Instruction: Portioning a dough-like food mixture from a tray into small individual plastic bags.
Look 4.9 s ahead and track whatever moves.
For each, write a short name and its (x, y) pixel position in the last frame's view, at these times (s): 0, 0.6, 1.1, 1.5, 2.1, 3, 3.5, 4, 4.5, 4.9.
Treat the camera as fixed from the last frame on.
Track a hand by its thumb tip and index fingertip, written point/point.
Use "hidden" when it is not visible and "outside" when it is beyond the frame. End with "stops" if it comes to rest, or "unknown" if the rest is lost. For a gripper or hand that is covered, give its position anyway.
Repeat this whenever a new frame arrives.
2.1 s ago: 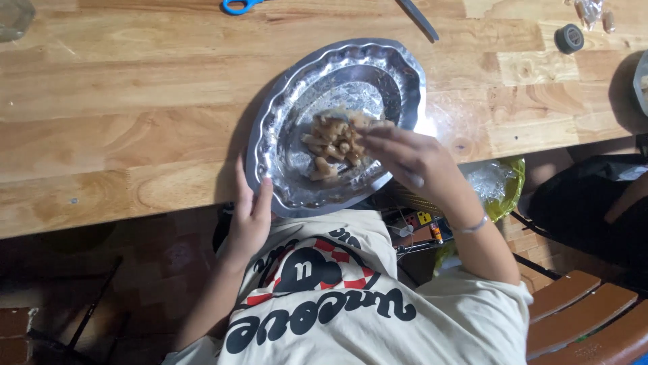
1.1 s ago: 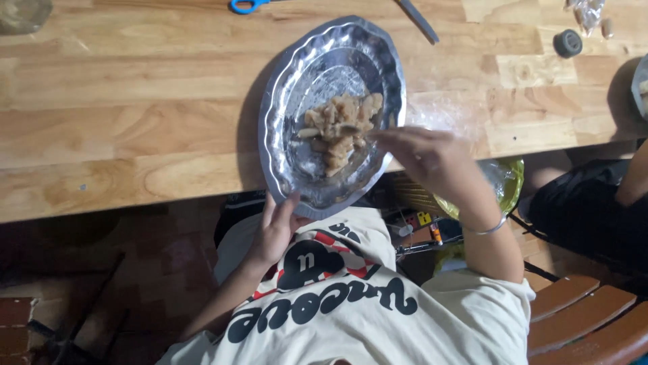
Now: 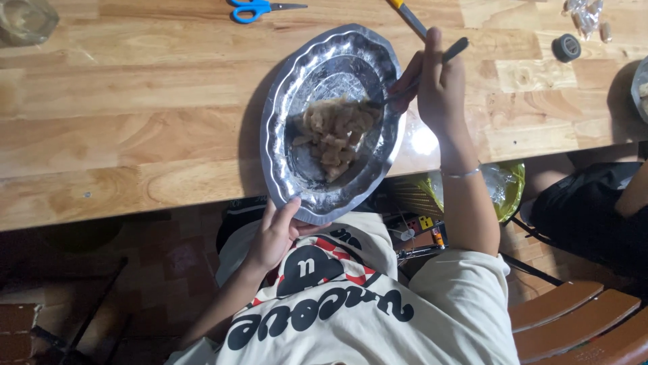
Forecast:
oval metal tray: (333, 124) (336, 122) (336, 123) (339, 125) (339, 123) (343, 125) stops
metal spoon: (410, 89) (375, 135) (356, 188) (383, 141) (348, 131) (377, 132) (367, 118) (340, 109) (314, 105) (393, 94)
tan dough mixture: (336, 134) (319, 156) (322, 152) (326, 142) (323, 123) (335, 126) (339, 125) (335, 126) (323, 136) (353, 117)
left hand: (296, 201)/(291, 171) (296, 201)/(292, 175) (297, 203)/(292, 178) (298, 200)/(291, 171) (295, 202)/(289, 173) (301, 201)/(299, 174) (303, 204)/(296, 175) (307, 205)/(297, 173) (314, 209)/(298, 178) (315, 210)/(308, 181)
right hand: (428, 37)/(394, 88) (362, 135)/(371, 140) (352, 191)/(343, 192) (378, 139)/(369, 139) (352, 132)/(342, 129) (374, 136)/(351, 123) (357, 110)/(346, 110) (339, 107)/(336, 104) (323, 101)/(325, 90) (383, 89)/(371, 86)

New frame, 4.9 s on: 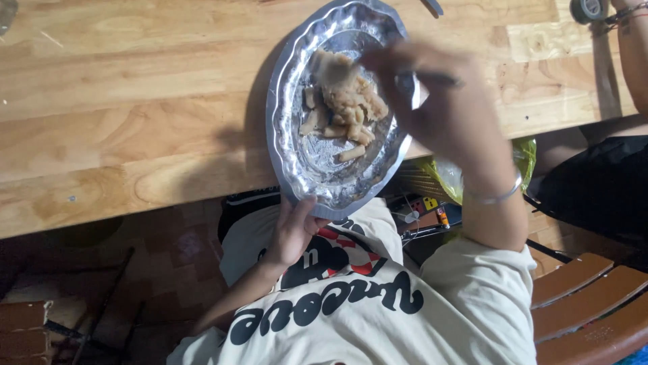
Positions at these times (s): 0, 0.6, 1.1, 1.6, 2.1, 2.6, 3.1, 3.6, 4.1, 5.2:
metal spoon: (390, 72) (332, 111) (361, 142) (379, 151) (345, 144) (381, 147) (365, 113) (329, 75) (343, 77) (352, 38)
tan dough mixture: (345, 101) (339, 83) (341, 93) (346, 96) (344, 96) (344, 101) (338, 97) (330, 98) (343, 108) (363, 101)
left hand: (311, 201)/(303, 169) (311, 198)/(300, 168) (311, 198)/(299, 167) (311, 201)/(298, 170) (311, 199)/(301, 171) (310, 201)/(300, 172) (313, 200)/(300, 171) (314, 200)/(304, 169) (321, 201)/(311, 168) (326, 203)/(315, 176)
right hand: (379, 66)/(364, 64) (326, 115)/(313, 111) (356, 137)/(336, 131) (375, 145)/(353, 141) (349, 156)/(329, 155) (383, 148)/(367, 136) (361, 116)/(353, 104) (334, 60)/(326, 60) (346, 72)/(331, 66) (357, 34)/(340, 30)

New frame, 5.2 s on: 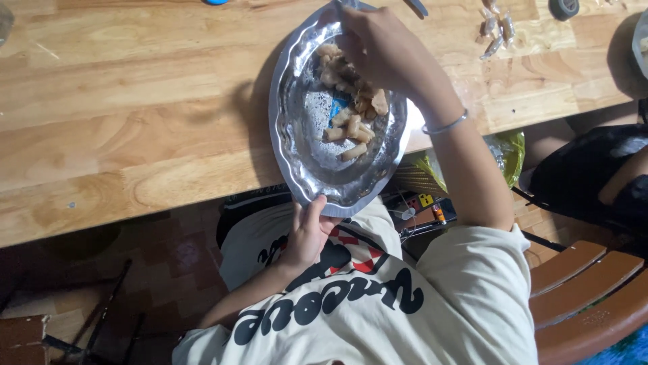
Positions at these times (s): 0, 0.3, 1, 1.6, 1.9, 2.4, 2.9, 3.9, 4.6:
metal spoon: (341, 35) (361, 51) (383, 149) (427, 148) (403, 161) (419, 161) (398, 179) (392, 146) (421, 141)
tan dough mixture: (354, 96) (344, 90) (348, 86) (357, 83) (359, 83) (357, 85) (360, 85) (353, 81) (351, 86)
right hand: (346, 32)/(330, 29) (356, 45)/(339, 41) (385, 149)/(359, 146) (428, 142)/(402, 144) (400, 158)/(378, 158) (408, 158)/(385, 158) (395, 176)/(373, 178) (398, 150)/(378, 148) (430, 143)/(407, 144)

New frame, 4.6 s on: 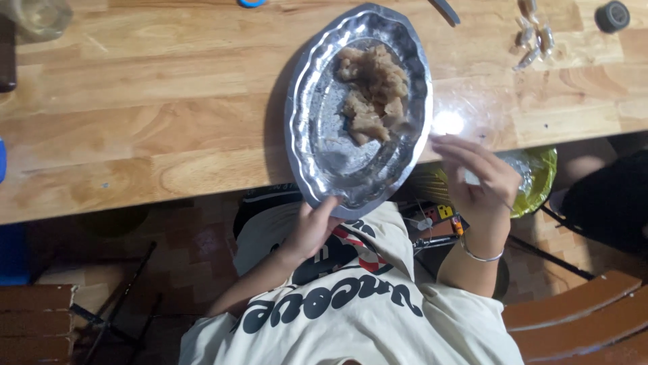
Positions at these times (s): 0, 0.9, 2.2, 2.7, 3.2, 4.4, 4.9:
metal spoon: (440, 150) (456, 115) (419, 151) (431, 142) (413, 143) (431, 118) (417, 118)
tan dough mixture: (373, 90) (379, 84) (386, 89) (387, 93) (385, 93) (387, 92) (381, 89)
left hand: (341, 198)/(337, 179) (332, 196)/(325, 171) (325, 200)/(316, 177) (325, 200)/(314, 174) (326, 199)/(314, 174) (329, 198)/(319, 174) (279, 281)/(329, 278)
right hand: (449, 153)/(425, 151) (454, 102)/(469, 79) (417, 151)/(407, 149) (429, 146)/(411, 147) (416, 140)/(410, 141) (427, 114)/(415, 123) (422, 122)/(409, 121)

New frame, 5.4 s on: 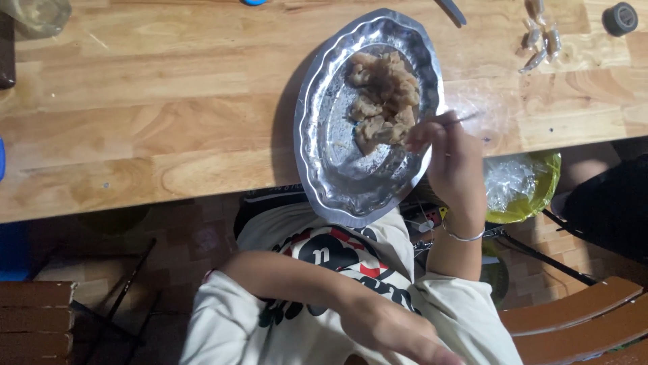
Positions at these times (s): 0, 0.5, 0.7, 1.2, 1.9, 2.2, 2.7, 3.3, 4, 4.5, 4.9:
metal spoon: (425, 130) (425, 144) (416, 157) (439, 169) (405, 158) (430, 150) (400, 151) (409, 141) (390, 150) (397, 142) (413, 154)
right hand: (435, 128)/(420, 142) (433, 137)/(411, 152) (436, 154)/(410, 172) (432, 164)/(414, 172) (406, 159)/(396, 172) (434, 144)/(417, 148) (440, 131)/(425, 162) (442, 144)/(404, 156) (399, 132)/(380, 154) (415, 136)/(398, 154) (438, 164)/(413, 176)

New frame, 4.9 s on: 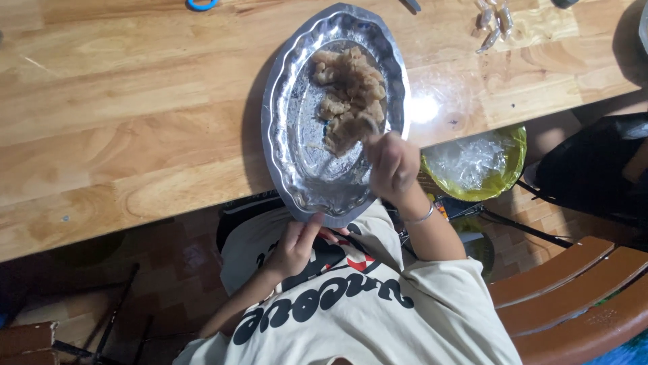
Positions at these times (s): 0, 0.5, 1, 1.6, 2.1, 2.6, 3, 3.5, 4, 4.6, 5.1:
metal spoon: (380, 143) (407, 128) (404, 138) (396, 129) (378, 127) (399, 121) (394, 118) (401, 126) (386, 116) (377, 113) (403, 105)
right hand: (405, 150)/(383, 165) (459, 132)/(431, 144) (449, 135)/(414, 149) (444, 136)/(417, 149) (414, 121)/(394, 140) (427, 109)/(411, 122) (427, 107)/(405, 116) (431, 129)/(418, 126) (408, 92)/(387, 115) (396, 89)/(388, 113) (413, 73)/(398, 103)

